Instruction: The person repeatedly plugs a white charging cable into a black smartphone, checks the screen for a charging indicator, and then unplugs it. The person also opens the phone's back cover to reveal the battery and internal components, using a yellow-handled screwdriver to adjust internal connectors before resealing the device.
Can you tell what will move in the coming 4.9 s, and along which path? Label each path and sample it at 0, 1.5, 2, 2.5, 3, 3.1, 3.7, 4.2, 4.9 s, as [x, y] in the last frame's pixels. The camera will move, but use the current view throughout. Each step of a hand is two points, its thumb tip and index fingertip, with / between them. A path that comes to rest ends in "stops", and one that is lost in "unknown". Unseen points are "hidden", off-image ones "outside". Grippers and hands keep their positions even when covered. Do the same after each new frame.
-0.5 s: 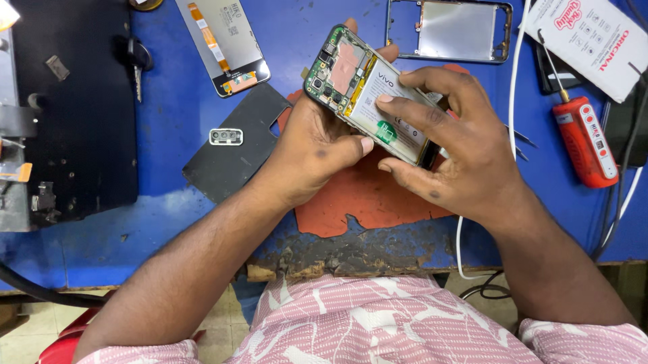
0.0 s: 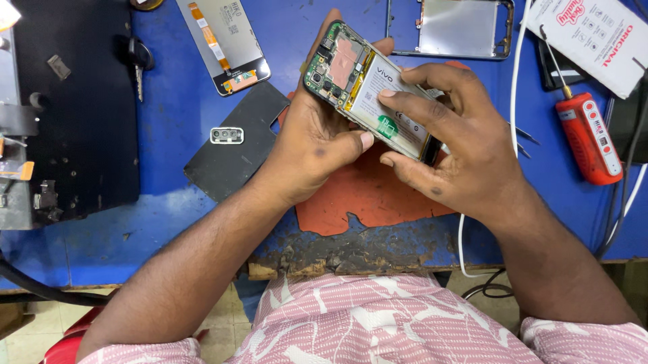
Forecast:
black smartphone with exposed battery: [377, 94] [406, 70] [382, 82] [370, 84] stops
white charging cable: [461, 236] [452, 210] [435, 214] [419, 215] stops
left hand: [367, 141]/[332, 22] [360, 102]/[353, 36] [356, 89]/[362, 66] [351, 86]/[351, 78] [353, 89]/[352, 74] [354, 90]/[352, 74] [356, 93]/[355, 76] stops
right hand: [387, 161]/[387, 98] [474, 94]/[420, 71] [460, 102]/[394, 79] [413, 118]/[395, 91] [405, 128]/[392, 99] stops

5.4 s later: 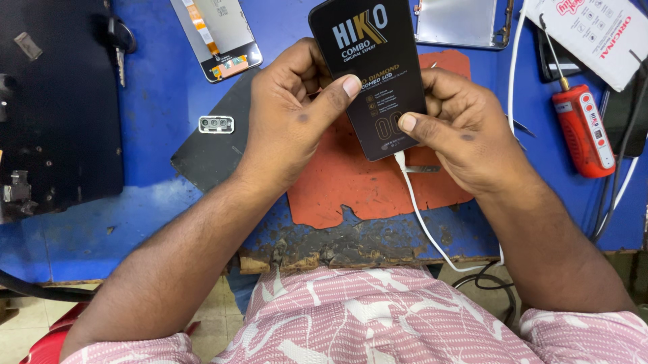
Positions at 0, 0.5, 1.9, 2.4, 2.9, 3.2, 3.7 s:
black smartphone with exposed battery: [370, 73] [369, 73] [362, 83] [355, 86] stops
white charging cable: [417, 209] [417, 210] [458, 223] [454, 223] [447, 218] stops
left hand: [353, 82]/[351, 67] [352, 83]/[351, 69] [368, 145]/[369, 29] [366, 125]/[369, 38] [363, 115]/[363, 40] [363, 114]/[362, 42] [361, 116]/[360, 34]
right hand: [404, 119]/[392, 87] [404, 120]/[392, 88] [383, 146]/[404, 93] [368, 164]/[395, 99] [368, 164]/[422, 76] [364, 164]/[395, 80] [368, 162]/[434, 85]

